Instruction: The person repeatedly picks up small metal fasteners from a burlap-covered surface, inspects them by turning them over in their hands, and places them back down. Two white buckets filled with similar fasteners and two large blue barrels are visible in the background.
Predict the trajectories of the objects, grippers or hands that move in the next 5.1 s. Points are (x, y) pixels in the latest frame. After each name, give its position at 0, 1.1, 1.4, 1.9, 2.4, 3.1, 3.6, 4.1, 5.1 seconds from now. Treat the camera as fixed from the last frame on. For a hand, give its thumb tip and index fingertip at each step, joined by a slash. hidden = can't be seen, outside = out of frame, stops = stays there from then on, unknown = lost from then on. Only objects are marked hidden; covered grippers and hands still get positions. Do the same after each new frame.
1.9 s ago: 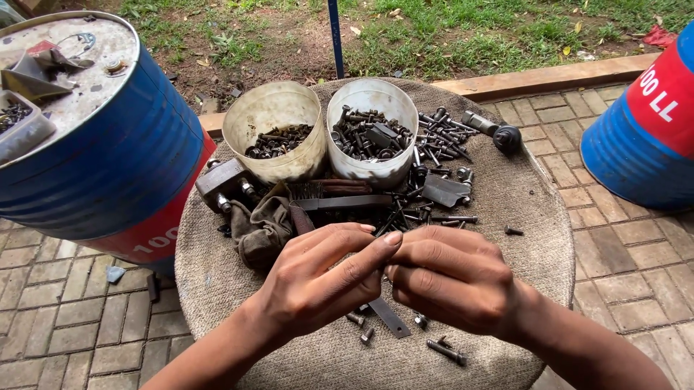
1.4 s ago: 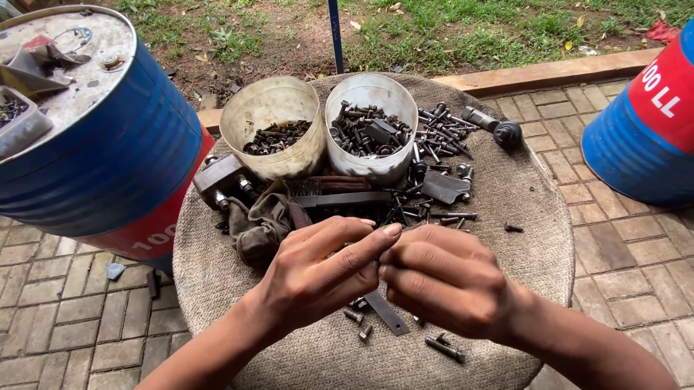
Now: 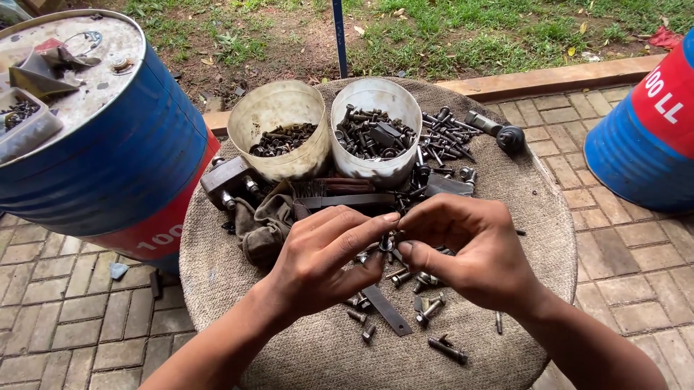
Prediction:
small slender dark metal fastener: (390, 243) hidden hidden hidden (413, 212) (417, 215) (417, 213) (416, 215) (412, 208)
left hand: (382, 241)/(393, 217) (376, 239)/(398, 219) (374, 237)/(399, 219) (371, 240)/(400, 220) (393, 335)/(411, 303) (342, 217)/(343, 198) unknown
right hand: (397, 252)/(397, 236) (391, 242)/(392, 236) (391, 241)/(387, 231) (390, 243)/(389, 238) (402, 232)/(401, 218) (404, 235)/(403, 219) (405, 235)/(403, 218) (403, 232)/(403, 218) (398, 228)/(399, 217)

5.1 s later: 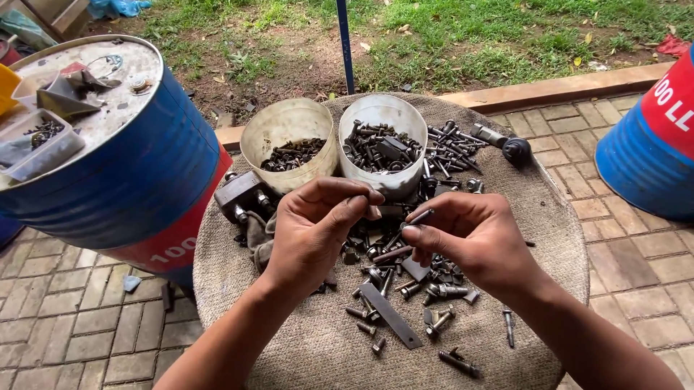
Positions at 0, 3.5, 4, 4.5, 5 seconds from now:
small slender dark metal fastener: (419, 219) (422, 218) (415, 224) (393, 236) (396, 211)
right hand: (405, 239)/(406, 227) (410, 239)/(413, 227) (405, 241)/(403, 230) (399, 249)/(393, 239) (393, 231)/(389, 221)

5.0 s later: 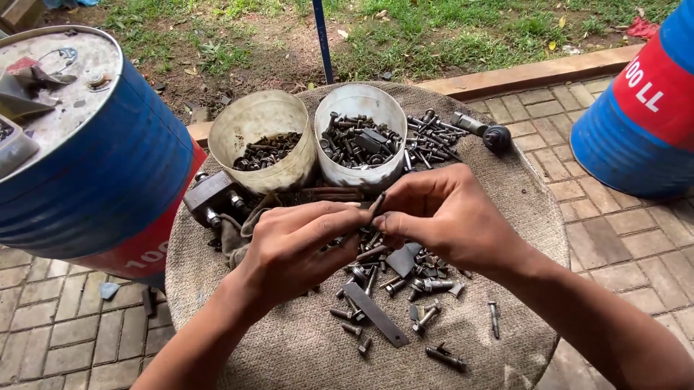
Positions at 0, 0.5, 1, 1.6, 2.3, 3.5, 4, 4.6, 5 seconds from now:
small slender dark metal fastener: (375, 207) (374, 220) (373, 232) (379, 233) hidden hidden hidden hidden (394, 244)
left hand: (361, 230)/(368, 210) (368, 235)/(392, 209) (370, 226)/(375, 214) (375, 235)/(383, 213) (369, 275)/(398, 255) (374, 287)/(399, 274) (372, 291)/(407, 270) (376, 261)/(396, 249) (381, 267)/(400, 252)
right hand: (374, 228)/(369, 219) (378, 232)/(376, 231) (373, 246)/(376, 237) (380, 239)/(387, 234) (377, 257)/(397, 242) (388, 265)/(388, 269) (393, 281)/(407, 270) (384, 263)/(390, 253) (389, 250)/(403, 237)

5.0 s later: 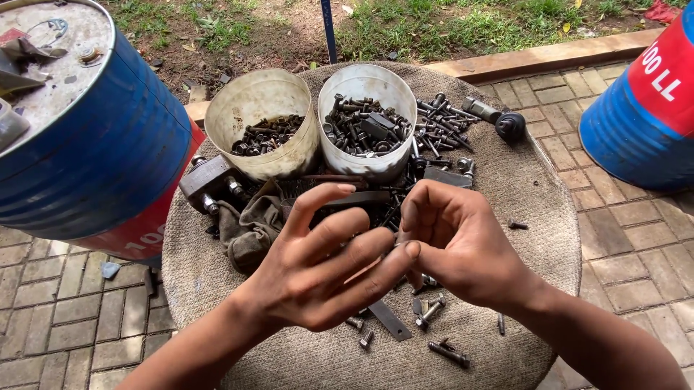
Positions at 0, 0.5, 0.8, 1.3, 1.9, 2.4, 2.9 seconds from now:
left hand: (390, 267)/(410, 250) (371, 270)/(402, 246) (372, 270)/(402, 247) (369, 267)/(400, 244) (369, 278)/(402, 248) (381, 274)/(406, 251) (388, 271)/(412, 256)
right hand: (397, 245)/(412, 232) (389, 248)/(411, 234) (386, 248)/(413, 237) (402, 231)/(395, 238) (396, 262)/(399, 252) (390, 254)/(403, 237) (393, 252)/(416, 245)

